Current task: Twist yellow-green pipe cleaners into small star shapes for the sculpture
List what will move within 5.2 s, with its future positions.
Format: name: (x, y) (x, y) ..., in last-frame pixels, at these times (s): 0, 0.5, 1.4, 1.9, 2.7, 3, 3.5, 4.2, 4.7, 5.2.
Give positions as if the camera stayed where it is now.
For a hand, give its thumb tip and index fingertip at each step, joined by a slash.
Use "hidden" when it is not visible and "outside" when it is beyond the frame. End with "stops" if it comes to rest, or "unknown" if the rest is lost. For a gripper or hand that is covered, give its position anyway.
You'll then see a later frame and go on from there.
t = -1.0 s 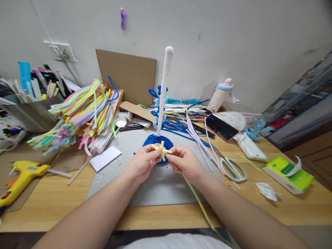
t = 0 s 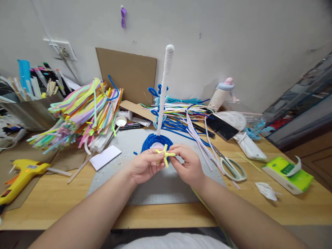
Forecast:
left hand: (166, 154)/(165, 154) (170, 157)/(164, 151) (168, 155)/(165, 158) (163, 147)/(160, 150) (163, 149)/(161, 151) (168, 156)/(165, 158) (165, 154)/(165, 153) (169, 155)/(168, 156) (164, 149)/(164, 151) (168, 157)/(163, 161)
right hand: (171, 156)/(167, 157) (169, 149)/(170, 153) (167, 154)/(170, 157) (167, 157)/(168, 158) (166, 161)/(165, 162) (170, 156)/(167, 157) (169, 163)/(165, 160) (166, 154)/(165, 154) (168, 154)/(170, 154) (168, 160)/(164, 161)

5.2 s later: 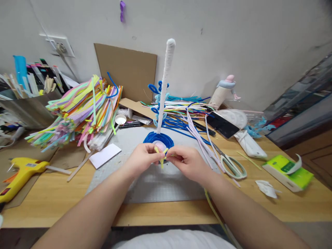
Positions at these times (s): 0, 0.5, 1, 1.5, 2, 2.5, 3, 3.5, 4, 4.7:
yellow-green pipe cleaner star with long tail: (162, 155) (167, 158) (165, 150) (164, 153) (164, 152) (165, 149) (163, 152) (167, 169) (165, 152) (166, 150)
left hand: (169, 155)/(164, 159) (167, 155)/(167, 157) (170, 152)/(163, 152) (169, 153)/(163, 156) (167, 149)/(163, 153) (169, 150)/(167, 150) (168, 153)/(164, 154) (169, 170)/(169, 170) (169, 154)/(164, 155) (172, 153)/(163, 151)
right hand: (169, 158)/(165, 159) (172, 161)/(169, 162) (168, 151)/(170, 154) (167, 155)/(166, 156) (169, 153)/(170, 154) (169, 150)/(171, 151) (171, 157)/(167, 161) (172, 164)/(170, 165) (168, 155)/(170, 155) (169, 151)/(171, 154)

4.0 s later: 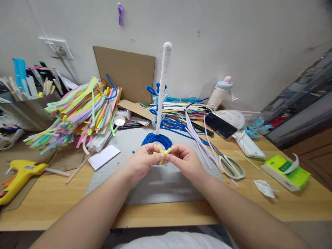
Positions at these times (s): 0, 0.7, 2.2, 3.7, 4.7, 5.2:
left hand: (167, 155)/(162, 156) (170, 153)/(161, 152) (167, 151)/(161, 148) (167, 154)/(164, 154) (169, 158)/(164, 159) (165, 151)/(161, 151)

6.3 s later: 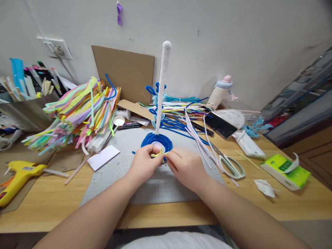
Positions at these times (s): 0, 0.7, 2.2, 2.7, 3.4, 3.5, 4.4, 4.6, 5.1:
left hand: (166, 154)/(160, 156) (166, 156)/(163, 158) (166, 158)/(163, 158) (164, 149)/(161, 151) (165, 150)/(160, 150) (166, 153)/(162, 153) (166, 153)/(162, 154) (167, 155)/(159, 155) (167, 155)/(168, 157)
right hand: (168, 158)/(168, 161) (168, 158)/(167, 159) (167, 157)/(167, 156) (164, 155)/(167, 153) (164, 159)/(162, 161) (166, 160)/(163, 163) (165, 153)/(166, 152) (166, 151)/(166, 151) (167, 154)/(167, 156)

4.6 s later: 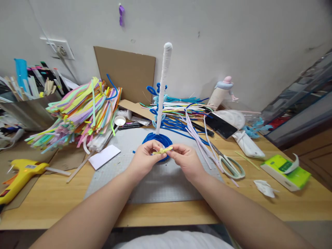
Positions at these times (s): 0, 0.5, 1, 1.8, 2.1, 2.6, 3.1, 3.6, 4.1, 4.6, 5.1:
left hand: (168, 154)/(160, 155) (167, 154)/(168, 156) (165, 147)/(164, 150) (167, 149)/(163, 149) (168, 157)/(164, 157) (165, 157)/(163, 156) (165, 146)/(163, 150) (168, 152)/(164, 151) (162, 143)/(164, 148) (166, 152)/(163, 151) (164, 148)/(160, 149)
right hand: (166, 151)/(166, 150) (168, 154)/(167, 156) (168, 150)/(166, 150) (165, 154)/(164, 157) (169, 158)/(166, 161) (169, 156)/(164, 154) (167, 149)/(168, 152) stops

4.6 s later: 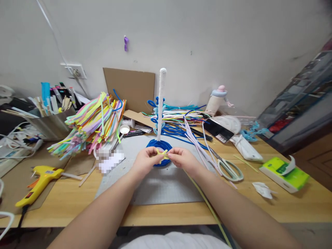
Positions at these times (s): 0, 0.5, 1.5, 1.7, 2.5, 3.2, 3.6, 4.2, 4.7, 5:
yellow-green pipe cleaner star with long tail: (163, 155) (162, 152) (162, 162) (162, 160) (162, 156) (163, 156) (161, 154) (162, 154) (161, 152) (160, 156)
left hand: (166, 155)/(164, 155) (164, 152)/(160, 153) (166, 164)/(162, 164) (167, 162)/(165, 160) (168, 158)/(167, 154) (163, 152)/(164, 152) (162, 151)/(160, 152) (165, 152)/(164, 154) (165, 152)/(161, 153) (166, 157)/(160, 157)
right hand: (167, 154)/(168, 157) (167, 153)/(168, 156) (168, 159)/(165, 160) (168, 159)/(165, 158) (165, 155)/(166, 156) (167, 154)/(166, 154) (165, 154)/(167, 156) (166, 155)/(167, 156) (164, 157)/(164, 159) (169, 161)/(165, 164)

